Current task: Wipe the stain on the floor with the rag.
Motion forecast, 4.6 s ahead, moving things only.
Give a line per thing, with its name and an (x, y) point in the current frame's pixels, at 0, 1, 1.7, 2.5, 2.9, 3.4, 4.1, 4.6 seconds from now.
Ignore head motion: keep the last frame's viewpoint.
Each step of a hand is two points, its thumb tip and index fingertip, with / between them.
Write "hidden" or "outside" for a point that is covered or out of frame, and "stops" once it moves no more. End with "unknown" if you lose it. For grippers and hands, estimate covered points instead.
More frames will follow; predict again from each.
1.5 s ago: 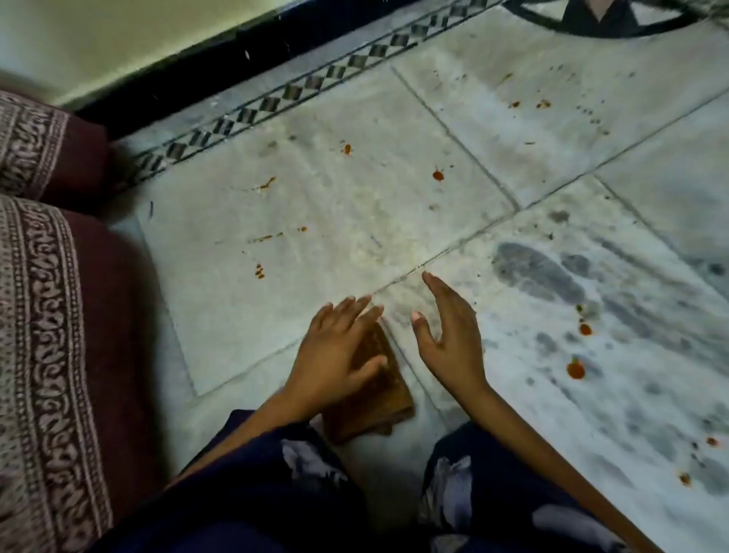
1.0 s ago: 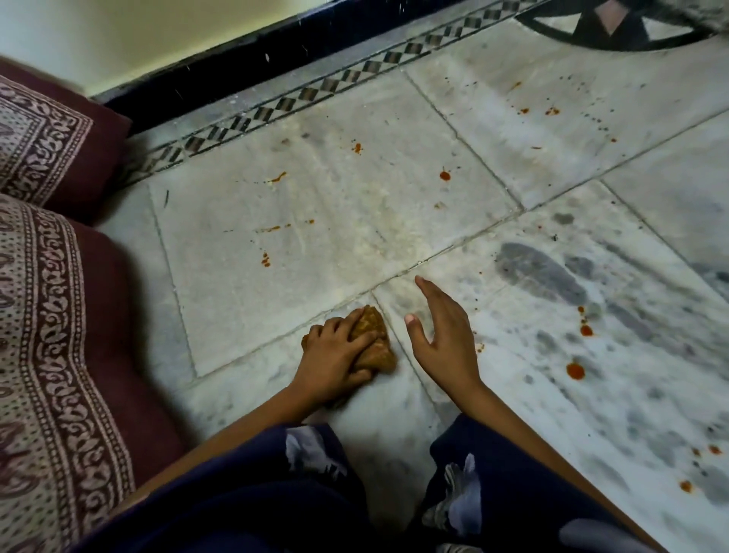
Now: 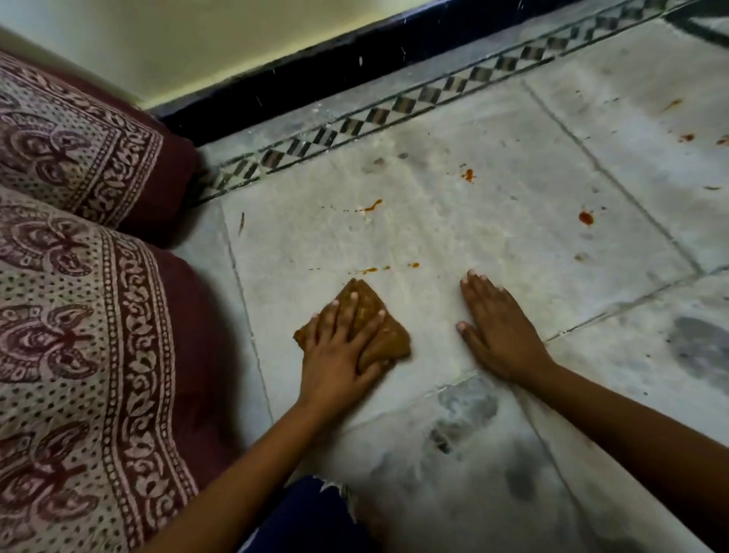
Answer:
brown folded rag: (355, 328) (320, 311) (279, 268) (417, 290) (415, 275) (351, 235) (343, 215) (373, 240)
left hand: (388, 357)/(381, 308) (343, 342)/(345, 299) (312, 275)/(297, 242) (429, 333)/(448, 292) (438, 318)/(450, 277) (384, 263)/(385, 224) (360, 244)/(365, 208) (384, 275)/(394, 237)
right hand: (457, 319)/(467, 283) (456, 312)/(477, 282) (458, 316)/(489, 278) (488, 317)/(521, 285) (488, 313)/(522, 282) (441, 263)/(473, 237) stops

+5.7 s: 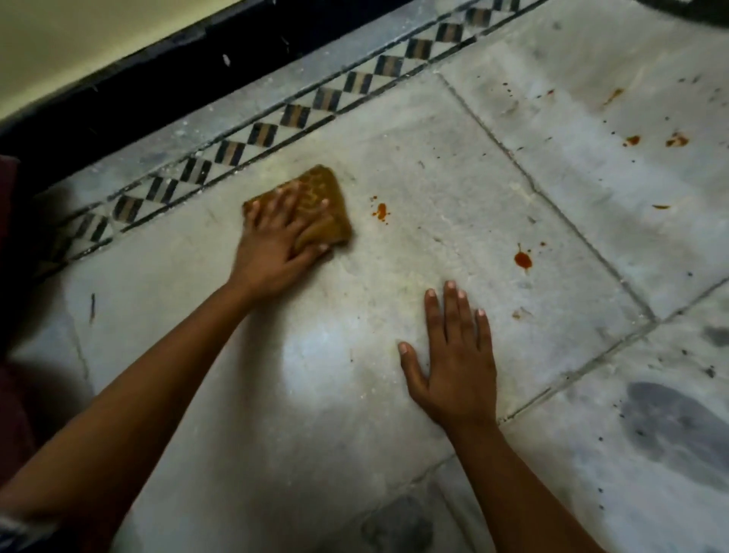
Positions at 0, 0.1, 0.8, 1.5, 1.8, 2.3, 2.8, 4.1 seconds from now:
brown folded rag: (302, 211) (285, 187) (375, 181) (317, 210) (389, 174) (392, 153) (431, 126) (455, 208)
left hand: (328, 243)/(322, 195) (313, 206)/(292, 162) (413, 206)/(396, 158) (343, 232)/(326, 186) (426, 212)/(418, 160) (434, 176)/(419, 137) (473, 150)/(448, 108) (487, 243)/(474, 193)
right hand: (406, 340)/(436, 291) (405, 340)/(433, 290) (406, 339)/(435, 291) (405, 339)/(434, 291) (406, 342)/(436, 292) (529, 301)/(584, 281) (523, 302)/(577, 280) (523, 305)/(582, 281)

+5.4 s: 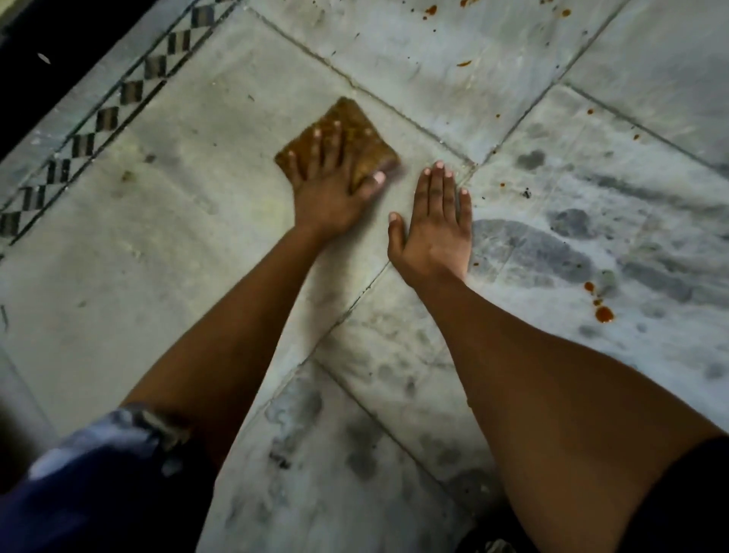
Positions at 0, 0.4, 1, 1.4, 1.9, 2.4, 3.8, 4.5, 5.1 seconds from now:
brown folded rag: (338, 151) (278, 140) (267, 126) (256, 279) (255, 230) (268, 280) (316, 44) outside (287, 11)
left hand: (380, 175)/(351, 133) (321, 143)/(286, 115) (311, 127)/(273, 99) (280, 312)/(281, 262) (282, 262)/(284, 219) (253, 242)/(273, 236) (349, 76)/(354, 39) (347, 8)/outside (321, 23)/outside
right hand: (398, 213)/(433, 167) (399, 208)/(435, 162) (401, 208)/(436, 161) (400, 209)/(435, 165) (399, 208)/(435, 163) (431, 194)/(457, 155) (376, 73)/(404, 34) (382, 83)/(410, 50) (385, 85)/(413, 49)

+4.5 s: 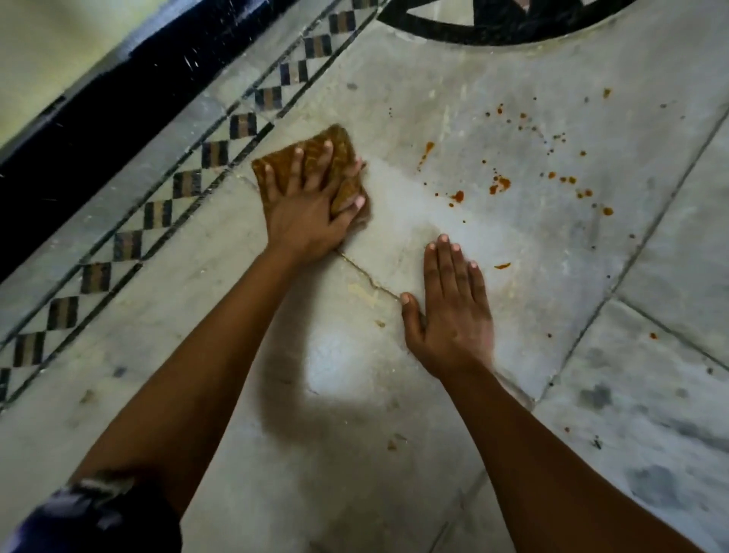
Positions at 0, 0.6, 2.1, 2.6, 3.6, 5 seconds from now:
brown folded rag: (311, 182) (290, 199) (363, 137) (385, 103) (490, 109) (669, 51)
left hand: (360, 198)/(353, 153) (331, 214)/(302, 164) (399, 151)/(387, 108) (421, 121)/(406, 73) (516, 138)/(527, 91) (720, 85)/(713, 52)
right hand: (408, 291)/(436, 246) (411, 291)/(438, 245) (530, 262)/(562, 220) (528, 262)/(560, 224) (527, 264)/(557, 226) (659, 233)/(704, 208)

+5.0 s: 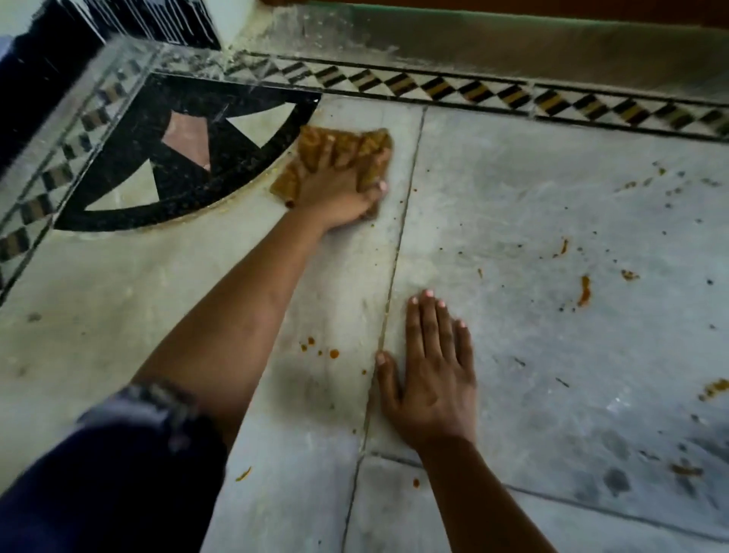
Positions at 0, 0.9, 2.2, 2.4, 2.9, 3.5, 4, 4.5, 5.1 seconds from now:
brown folded rag: (336, 168) (334, 200) (293, 244) (312, 351) (318, 384) (304, 429) (236, 464) (145, 528) (188, 414)
left hand: (387, 185)/(375, 154) (374, 237)/(383, 191) (345, 252)/(348, 217) (365, 375)/(374, 320) (375, 399)/(367, 335) (360, 455)/(368, 395) (305, 468)/(288, 408) (220, 530)/(188, 453) (259, 421)/(240, 364)
right hand: (387, 352)/(420, 302) (386, 354)/(419, 304) (393, 353)/(419, 296) (399, 347)/(419, 296) (405, 337)/(423, 294) (396, 373)/(414, 323) (390, 372)/(413, 322) (327, 419)/(341, 360) (326, 418)/(339, 358)

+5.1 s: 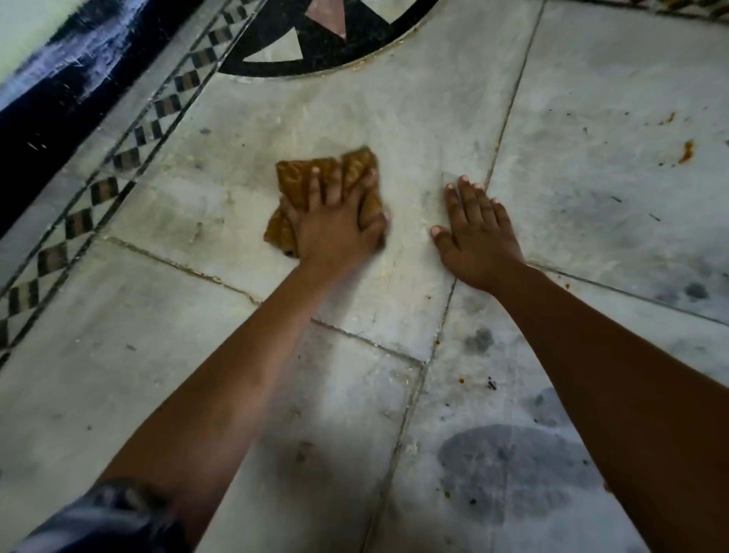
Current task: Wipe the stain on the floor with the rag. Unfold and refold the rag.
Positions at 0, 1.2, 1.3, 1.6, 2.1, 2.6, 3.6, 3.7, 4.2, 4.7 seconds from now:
brown folded rag: (327, 202) (370, 260) (326, 257) (259, 172) (302, 219) (446, 280) outside outside outside outside
left hand: (383, 214)/(370, 172) (422, 288)/(422, 235) (373, 280)/(368, 229) (304, 165)/(278, 135) (339, 231)/(331, 195) (465, 245)/(458, 231) outside/(727, 229) outside outside (687, 350)/(622, 245)
right hand: (436, 222)/(452, 179) (458, 222)/(462, 193) (457, 224)/(462, 192) (458, 224)/(466, 190) (466, 232)/(478, 200) (658, 332)/(683, 274) outside outside outside outside

